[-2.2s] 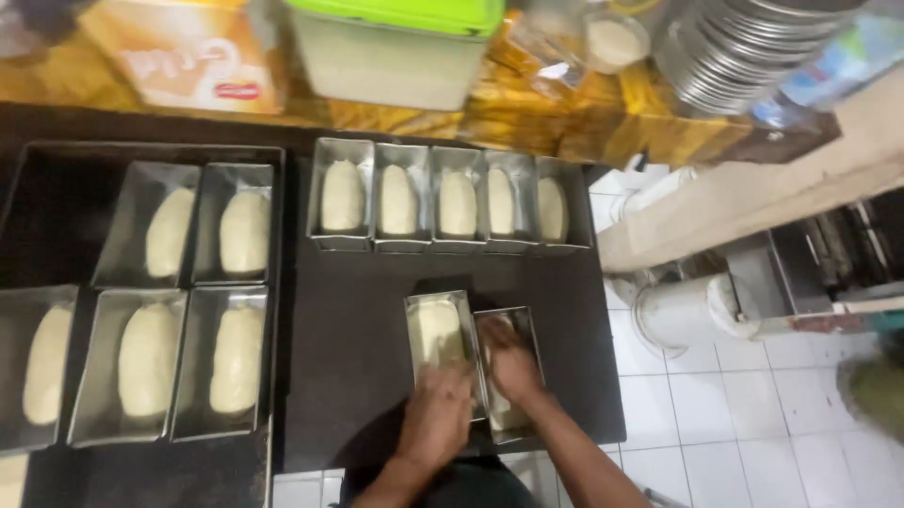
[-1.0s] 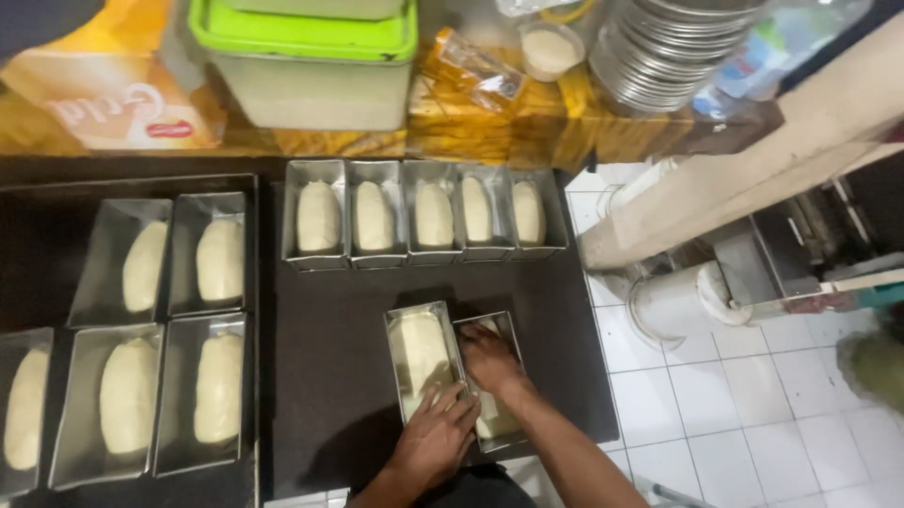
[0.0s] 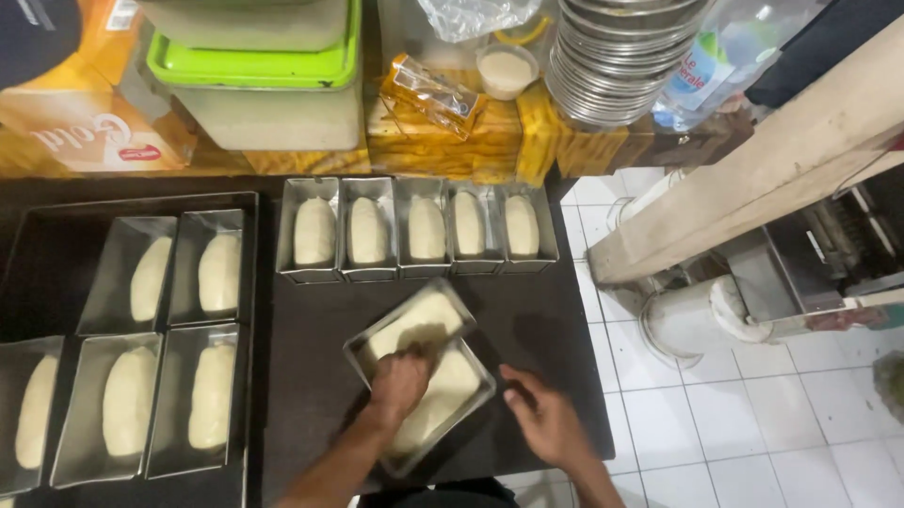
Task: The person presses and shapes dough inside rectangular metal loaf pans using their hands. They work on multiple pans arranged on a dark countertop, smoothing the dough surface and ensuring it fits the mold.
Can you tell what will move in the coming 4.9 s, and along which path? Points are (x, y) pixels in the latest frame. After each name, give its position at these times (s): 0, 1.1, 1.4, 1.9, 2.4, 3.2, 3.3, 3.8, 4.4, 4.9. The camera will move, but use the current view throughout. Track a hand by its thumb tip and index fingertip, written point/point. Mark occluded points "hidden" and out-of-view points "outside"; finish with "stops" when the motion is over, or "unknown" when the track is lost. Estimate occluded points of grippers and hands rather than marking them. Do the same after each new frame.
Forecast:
metal loaf pan with dough: (441, 405) (494, 397) (496, 396) (49, 263) stops
metal loaf pan with dough: (407, 330) (419, 392) (418, 389) (412, 397) (418, 394) stops
left hand: (432, 364)/(417, 365) (460, 429)/(446, 432) (460, 427)/(441, 443) (379, 405)/(383, 388) (375, 403)/(380, 393) (372, 407)/(377, 393) (371, 409)/(377, 392) (373, 411)/(378, 397) (374, 410)/(378, 398) (378, 420)/(377, 396)
right hand: (508, 394)/(500, 370) (473, 369)/(466, 334) (477, 363)/(468, 336) (397, 367)/(388, 346) (421, 375)/(410, 337) (403, 372)/(397, 380) (411, 383)/(401, 389) (409, 456)/(416, 454) (408, 371)/(405, 377) (425, 441)/(432, 447)

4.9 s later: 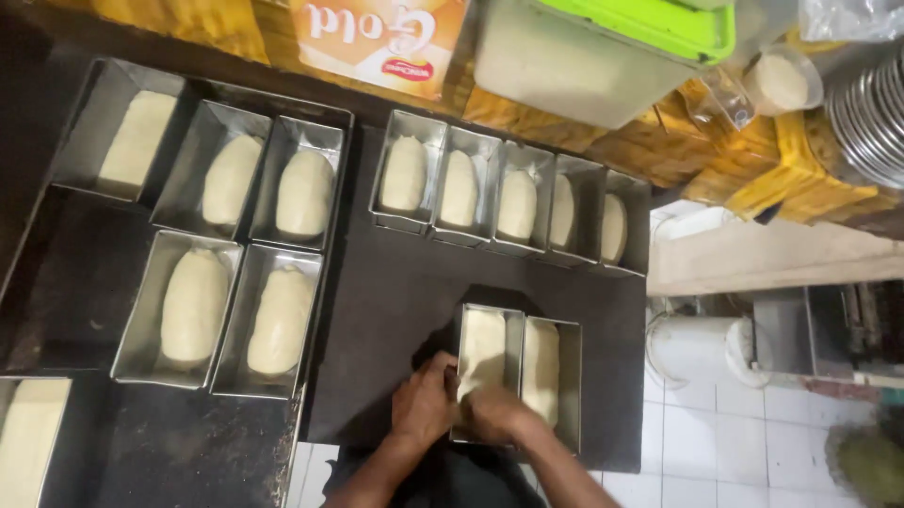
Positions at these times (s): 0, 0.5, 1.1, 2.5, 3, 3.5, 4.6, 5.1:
metal loaf pan with dough: (489, 373) (491, 375) (495, 373) (495, 370) (498, 373) (484, 388) (529, 377) (527, 383)
metal loaf pan with dough: (551, 384) (551, 384) (547, 382) (545, 381) (546, 385) (538, 336) (470, 361) (471, 362)
left hand: (458, 391)/(457, 365) (455, 380)/(457, 367) (476, 397)/(500, 367) (523, 401)/(527, 371) (533, 402)/(535, 377) (512, 372)/(526, 354) (502, 387)/(498, 371) (505, 388)/(496, 371)
right hand: (475, 413)/(480, 421) (471, 328)/(464, 335) (532, 367)/(526, 374) (524, 403)/(519, 409) (527, 347)/(521, 349) (612, 402)/(602, 411) (507, 417)/(511, 422) (511, 337)/(493, 333)

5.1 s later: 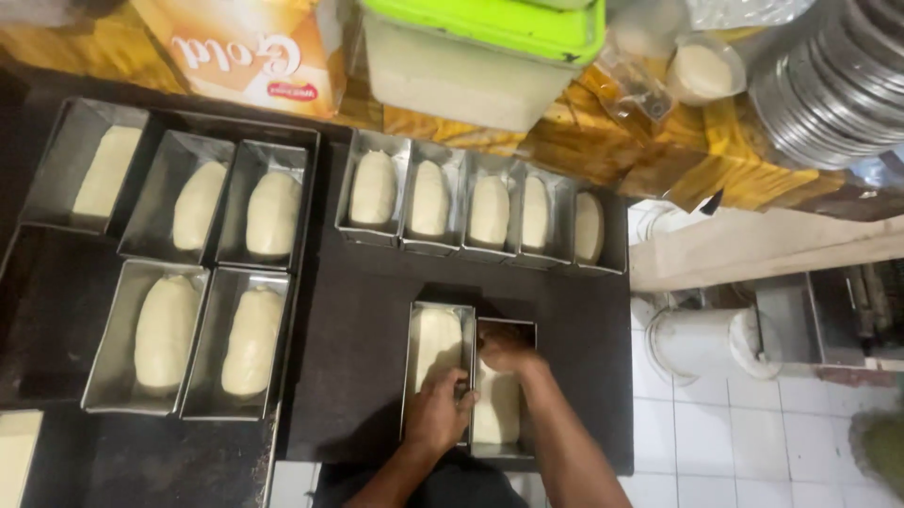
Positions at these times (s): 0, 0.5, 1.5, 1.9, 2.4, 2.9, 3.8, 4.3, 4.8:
metal loaf pan with dough: (503, 388) (503, 386) (493, 385) (493, 385) (493, 385) (493, 385) (504, 391) (498, 397) (265, 507)
metal loaf pan with dough: (439, 371) (439, 373) (447, 374) (442, 373) (452, 371) (440, 373) (436, 376) (432, 400) outside
left hand: (475, 395)/(467, 379) (471, 398)/(466, 380) (401, 377)/(404, 362) (399, 379)/(402, 363) (396, 383)/(401, 366) (401, 381)/(402, 370) (407, 388)/(402, 383) (398, 430)/(391, 422) outside
right hand: (485, 343)/(468, 340) (481, 427)/(489, 432) (414, 423)/(416, 418) (421, 362)/(407, 363) (442, 379)/(438, 386) (403, 396)/(415, 406) (456, 382)/(481, 381) (460, 390)/(471, 363) outside/(229, 478)

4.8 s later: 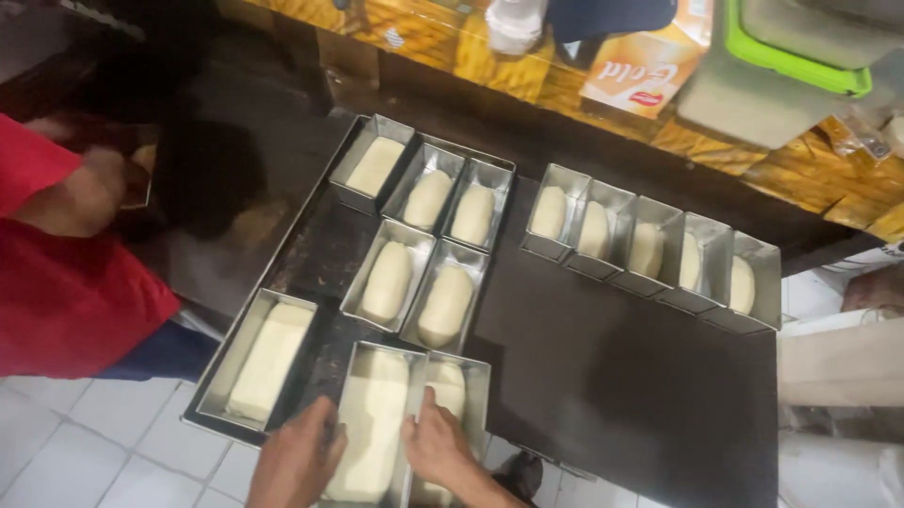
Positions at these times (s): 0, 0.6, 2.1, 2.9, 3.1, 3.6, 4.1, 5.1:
metal loaf pan with dough: (449, 428) (403, 389) stops
metal loaf pan with dough: (373, 423) (339, 364) stops
metal loaf pan with dough: (387, 277) (386, 277) (630, 400) (629, 404) (629, 407) (627, 413) (630, 404) (636, 410)
metal loaf pan with dough: (445, 298) (445, 299) (703, 417) stops
left hand: (346, 436)/(331, 429) (352, 305)/(339, 279) (615, 388)/(603, 395) stops
right hand: (412, 414)/(432, 392) (451, 329)/(470, 325) (721, 417)/(723, 403) (610, 418)/(618, 427) (605, 400)/(605, 409) (616, 368)/(606, 374) (614, 419)/(606, 421) (614, 406)/(619, 420)

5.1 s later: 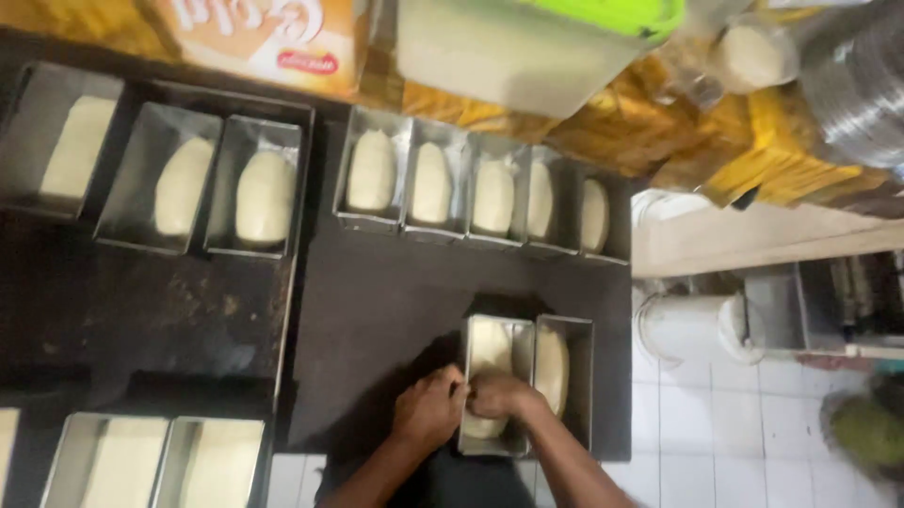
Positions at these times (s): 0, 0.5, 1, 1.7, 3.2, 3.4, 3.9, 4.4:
left hand: (458, 390)/(452, 392) (460, 387)/(452, 390) (459, 390)/(453, 392) (461, 392)/(453, 393) (466, 390)/(459, 388) (479, 393)/(482, 368) (532, 402)/(523, 386) (526, 400)/(520, 376)
right hand: (469, 397)/(479, 404) (462, 384)/(464, 387) (469, 352)/(465, 358) (466, 408)/(461, 410) (484, 358)/(481, 365) (549, 371)/(551, 384) (540, 376)/(530, 375) (537, 401)/(532, 397)

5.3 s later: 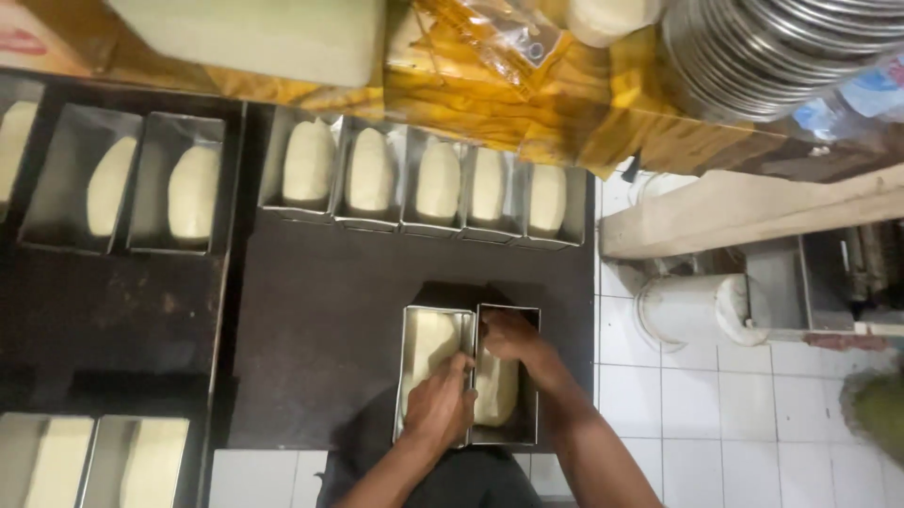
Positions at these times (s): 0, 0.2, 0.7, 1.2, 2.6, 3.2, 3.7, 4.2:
metal loaf pan with dough: (435, 375) (436, 377) (432, 376) (434, 375) (437, 376) (438, 372) (463, 368) (477, 359)
metal loaf pan with dough: (506, 374) (507, 376) (504, 376) (505, 377) (505, 375) (509, 375) (410, 303) (406, 358)
left hand: (468, 396)/(467, 367) (467, 397)/(469, 370) (471, 395)/(473, 367) (470, 396)/(470, 369) (472, 395)/(480, 365) (467, 384)/(482, 374) (443, 336)/(434, 323) (440, 373)/(437, 365)
right hand: (484, 332)/(481, 336) (490, 381)/(490, 384) (481, 388)/(475, 387) (488, 337)/(481, 337) (479, 369)/(489, 371) (486, 418)/(493, 425) (512, 400)/(502, 405) (449, 327)/(451, 335)

